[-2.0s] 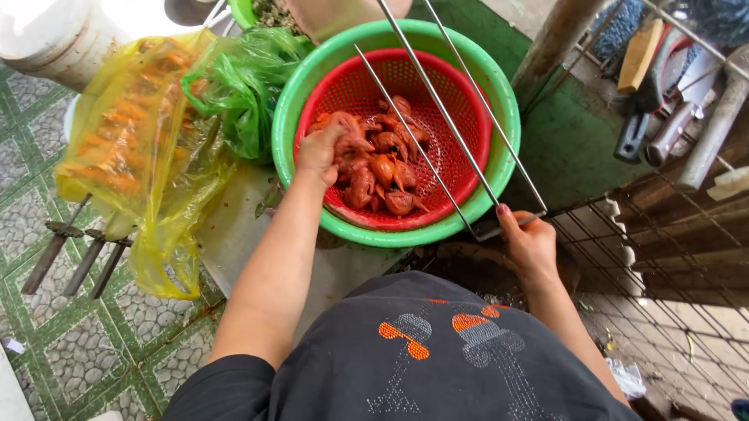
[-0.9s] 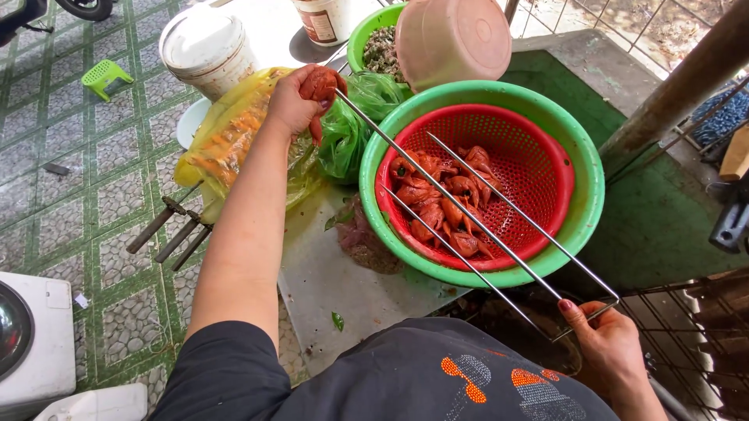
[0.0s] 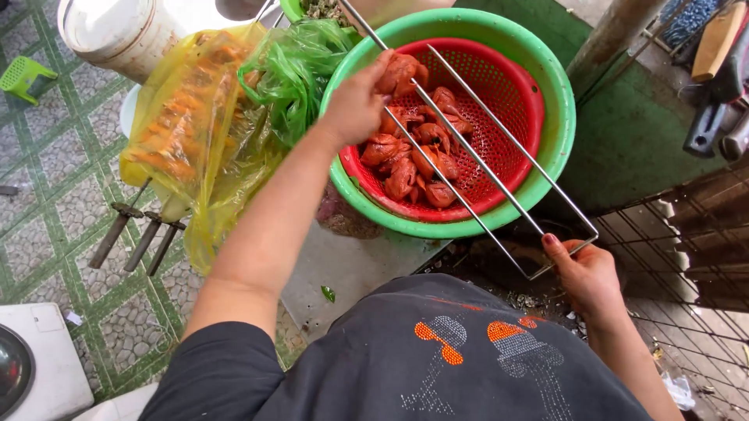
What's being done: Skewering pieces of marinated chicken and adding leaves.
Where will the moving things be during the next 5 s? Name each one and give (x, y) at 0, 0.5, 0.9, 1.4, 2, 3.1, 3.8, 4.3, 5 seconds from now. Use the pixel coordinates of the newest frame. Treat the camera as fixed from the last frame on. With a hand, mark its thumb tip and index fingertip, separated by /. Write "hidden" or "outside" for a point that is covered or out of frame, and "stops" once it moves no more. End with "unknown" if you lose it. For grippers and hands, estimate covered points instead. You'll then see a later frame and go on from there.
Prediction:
three-pronged metal skewer: (470, 152) (519, 153) (586, 163) (562, 166) (547, 172) (507, 191) (513, 190) (517, 188) (512, 178)
red marinated chicken piece: (398, 74) (506, 130) (560, 145) (537, 156) (524, 164) (489, 185) (493, 184) (497, 184) (490, 172)
red marinated chicken piece: hidden hidden (394, 126) (415, 123) (428, 92) outside (330, 13) (332, 9) (442, 65)
left hand: (388, 102)/(396, 52) (480, 149)/(502, 118) (350, 119)/(355, 108) (406, 131)/(402, 117) (421, 114)/(422, 98) (376, 2)/outside outside outside (429, 65)/(434, 61)
right hand: (549, 237)/(549, 253) (557, 243)/(553, 262) (614, 257)/(606, 271) (598, 258)/(589, 270) (595, 264)/(589, 277) (592, 262)/(611, 272) (602, 271)/(618, 282) (605, 270)/(622, 281) (597, 254)/(620, 268)

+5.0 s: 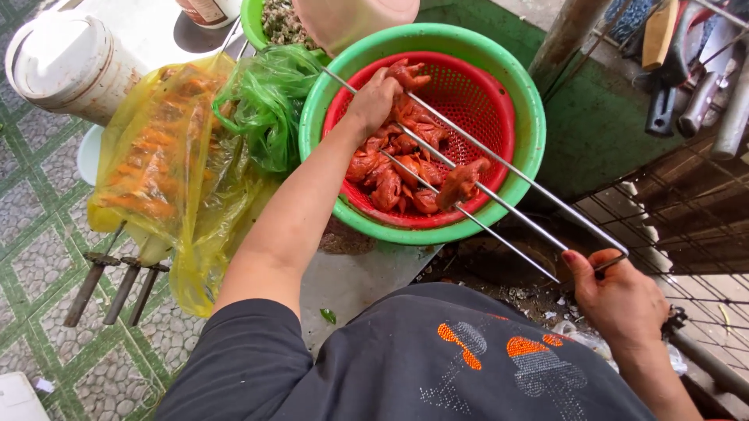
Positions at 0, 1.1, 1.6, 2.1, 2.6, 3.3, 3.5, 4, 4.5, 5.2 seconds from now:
three-pronged metal skewer: (482, 187) (493, 190) (496, 205) (499, 209) (493, 198) (525, 179) (527, 184) (520, 188) (501, 189) (483, 199)
red marinated chicken piece: (461, 182) (472, 192) (469, 205) (473, 211) (470, 200) (504, 175) (500, 179) (499, 183) (479, 188) (463, 197)
red marinated chicken piece: (401, 84) (479, 143) (472, 158) (477, 163) (477, 157) (520, 138) (522, 141) (519, 146) (490, 147) (464, 160)
red marinated chicken piece: hidden (374, 131) (325, 76) (332, 73) (407, 108) (484, 138) (485, 141) (482, 146) (453, 152) (432, 166)
red marinated chicken piece: hidden hidden hidden hidden hidden (387, 198) (395, 204) (402, 194) (347, 85) (300, 46)
left hand: (390, 84)/(396, 80) (370, 141)/(366, 127) (335, 86)/(323, 56) (329, 97)/(340, 59) (390, 130)/(408, 92) (414, 145)/(426, 131) (405, 190)/(418, 179) (383, 202)/(397, 191) (353, 80)/(353, 71) (299, 37)/(296, 22)
right hand: (570, 256)/(594, 267) (567, 266)/(575, 282) (576, 275)/(580, 289) (580, 280)/(586, 299) (567, 275)/(563, 293) (580, 264)/(580, 277) (580, 270)/(579, 284) (571, 272)/(568, 285) (576, 266)/(577, 275) (565, 265)/(576, 276)

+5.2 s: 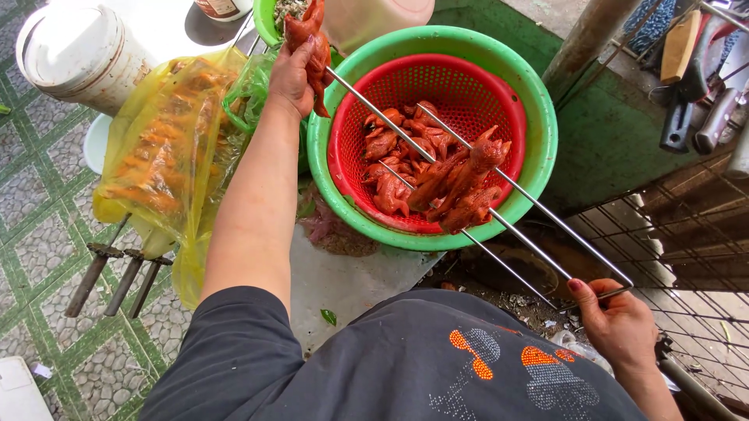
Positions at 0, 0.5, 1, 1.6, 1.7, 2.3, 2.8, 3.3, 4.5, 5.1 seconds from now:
three-pronged metal skewer: (491, 212) (490, 196) (484, 186) (517, 142) (525, 131) (599, 140) (603, 151) (571, 163) (455, 170) (461, 178)
red marinated chicken piece: (470, 208) (471, 193) (463, 181) (527, 224) (527, 218) (573, 227) (578, 250) (559, 249) (539, 291) (543, 293)
red marinated chicken piece: (474, 171) (467, 160) (468, 146) (582, 193) (587, 190) (612, 207) (625, 230) (599, 231) (557, 261) (561, 263)
red marinated chicken piece: (440, 175) (441, 165) (443, 158) (565, 180) (571, 175) (574, 187) (583, 213) (561, 217) (521, 258) (523, 260)
red marinated chicken piece: (310, 49) (420, 90) (472, 116) (591, 159) (596, 155) (623, 165) (630, 190) (605, 188) (537, 230) (539, 229)
red marinated chicken piece: hidden hidden hidden hidden hidden hidden hidden (405, 148) (296, 32) (299, 38)
left hand: (310, 40)/(307, 25) (413, 94)/(423, 81) (460, 126)/(463, 102) (563, 187)/(587, 136) (569, 183)/(594, 132) (538, 215)/(527, 204) (416, 150)/(420, 143) (425, 147)/(409, 149) (310, 54)/outside (304, 64)/(297, 10)
right hand: (574, 285)/(584, 296) (572, 274)/(593, 286) (555, 257)/(569, 274) (622, 210)/(549, 207) (622, 209)/(551, 207) (662, 230)/(599, 227) (676, 251)/(618, 246) (646, 246)/(597, 246) (579, 272)/(563, 270) (581, 271)/(567, 269)

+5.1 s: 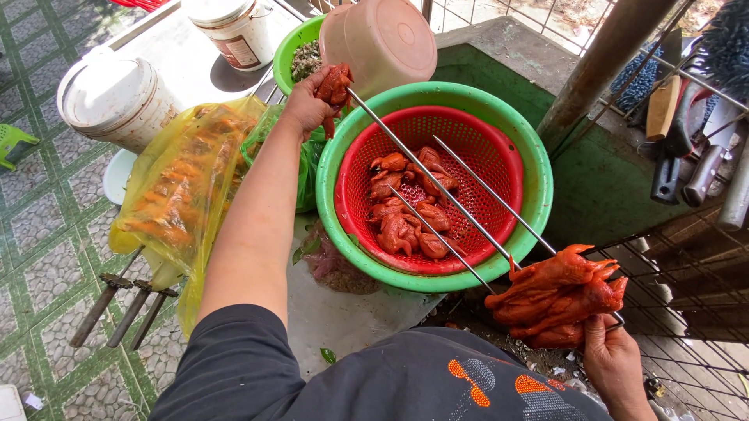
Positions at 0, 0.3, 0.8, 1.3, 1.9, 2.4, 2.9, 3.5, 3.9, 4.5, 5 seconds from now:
three-pronged metal skewer: (474, 220) (477, 227) (493, 210) (526, 201) (554, 207) (530, 208) (513, 238) (502, 250) (502, 249) (503, 249) (511, 238)
red marinated chicken piece: (555, 337) (556, 345) (550, 337) (561, 336) (576, 339) (563, 332) (581, 355) (582, 364) (579, 366) (577, 364) (586, 367)
red marinated chicken piece: (571, 306) (575, 312) (575, 305) (592, 310) (611, 319) (595, 311) (603, 330) (600, 338) (599, 341) (595, 339) (606, 343)
red marinated chicken piece: (534, 302) (536, 307) (533, 298) (550, 300) (568, 304) (551, 297) (560, 317) (559, 327) (558, 329) (554, 325) (563, 327)
red marinated chicken piece: (550, 272) (555, 276) (558, 269) (578, 273) (602, 284) (582, 275) (580, 293) (573, 302) (571, 303) (569, 302) (584, 303)
red marinated chicken piece: (334, 89) (347, 86) (440, 137) (498, 179) (534, 190) (501, 186) (481, 214) (469, 227) (471, 227) (471, 226) (484, 217)
red marinated chicken piece: hidden hidden hidden hidden (415, 164) (408, 186) (410, 130) (391, 97) (385, 93) (396, 87) (385, 79)
left hand: (336, 111)/(333, 65) (351, 94)/(357, 72) (417, 161)/(447, 119) (471, 172)/(483, 130) (412, 154)/(406, 146) (433, 204)/(444, 207) (412, 123)/(411, 125) (394, 93)/(389, 81) (391, 85)/(386, 78) (407, 90)/(395, 76) (386, 69)/(383, 65)
right hand: (591, 316)/(577, 313) (595, 319)/(578, 318) (596, 312)/(571, 322) (614, 323)/(590, 325) (629, 332)/(607, 336) (611, 323)/(591, 323) (622, 345)/(606, 346) (619, 349)/(611, 352) (617, 351)/(606, 355) (610, 350)/(610, 350) (623, 353)/(616, 350)

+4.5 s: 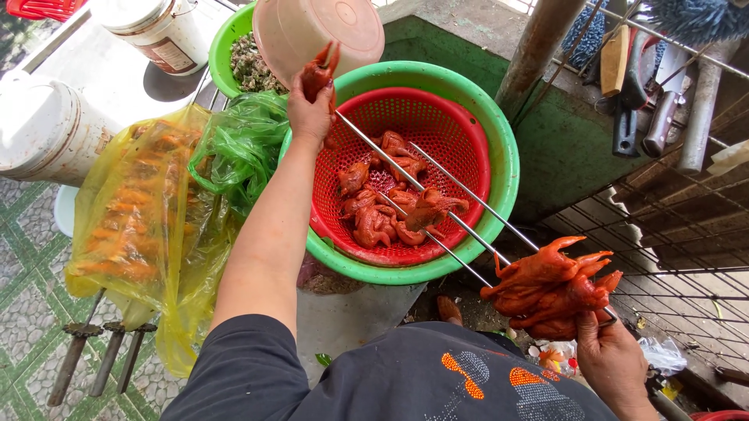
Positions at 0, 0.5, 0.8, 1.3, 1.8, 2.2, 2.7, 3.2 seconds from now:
three-pronged metal skewer: (466, 227) (471, 215) (464, 221) (469, 220) (475, 212) (475, 212) (473, 213) (470, 225)
red marinated chicken piece: (552, 330) (561, 332) (555, 328) (558, 330) (555, 314) (534, 306) (528, 315) (541, 328)
red marinated chicken piece: (566, 302) (577, 305) (568, 301) (571, 302) (568, 285) (548, 278) (549, 288) (561, 297)
red marinated chicken piece: (527, 295) (535, 296) (527, 293) (532, 294) (529, 279) (513, 273) (512, 279) (518, 295)
red marinated chicken piece: (537, 269) (551, 269) (541, 267) (542, 268) (540, 252) (525, 244) (529, 253) (537, 264)
red marinated chicken piece: (431, 209) (440, 199) (428, 200) (435, 202) (440, 187) (451, 197) (449, 201) (442, 217)
red marinated chicken piece: (320, 80) (306, 72) (302, 72) (328, 65) (429, 114) (465, 154) (458, 166) (447, 178)
red marinated chicken piece: (353, 178) (353, 178) (353, 178) (353, 178) (353, 178) (353, 178) (350, 174) (323, 116)
left hand: (332, 81)/(316, 67) (303, 62)/(301, 57) (302, 64)/(297, 59) (341, 72)/(316, 55) (420, 121)/(430, 107) (459, 160)/(458, 125) (352, 188)/(338, 163) (325, 124)/(328, 106)
right hand: (581, 311)/(582, 309) (592, 314)/(587, 309) (585, 312)/(583, 308) (588, 314)/(588, 306) (584, 301)/(596, 287) (565, 290)/(568, 285) (562, 299)/(553, 293) (577, 307)/(565, 301)

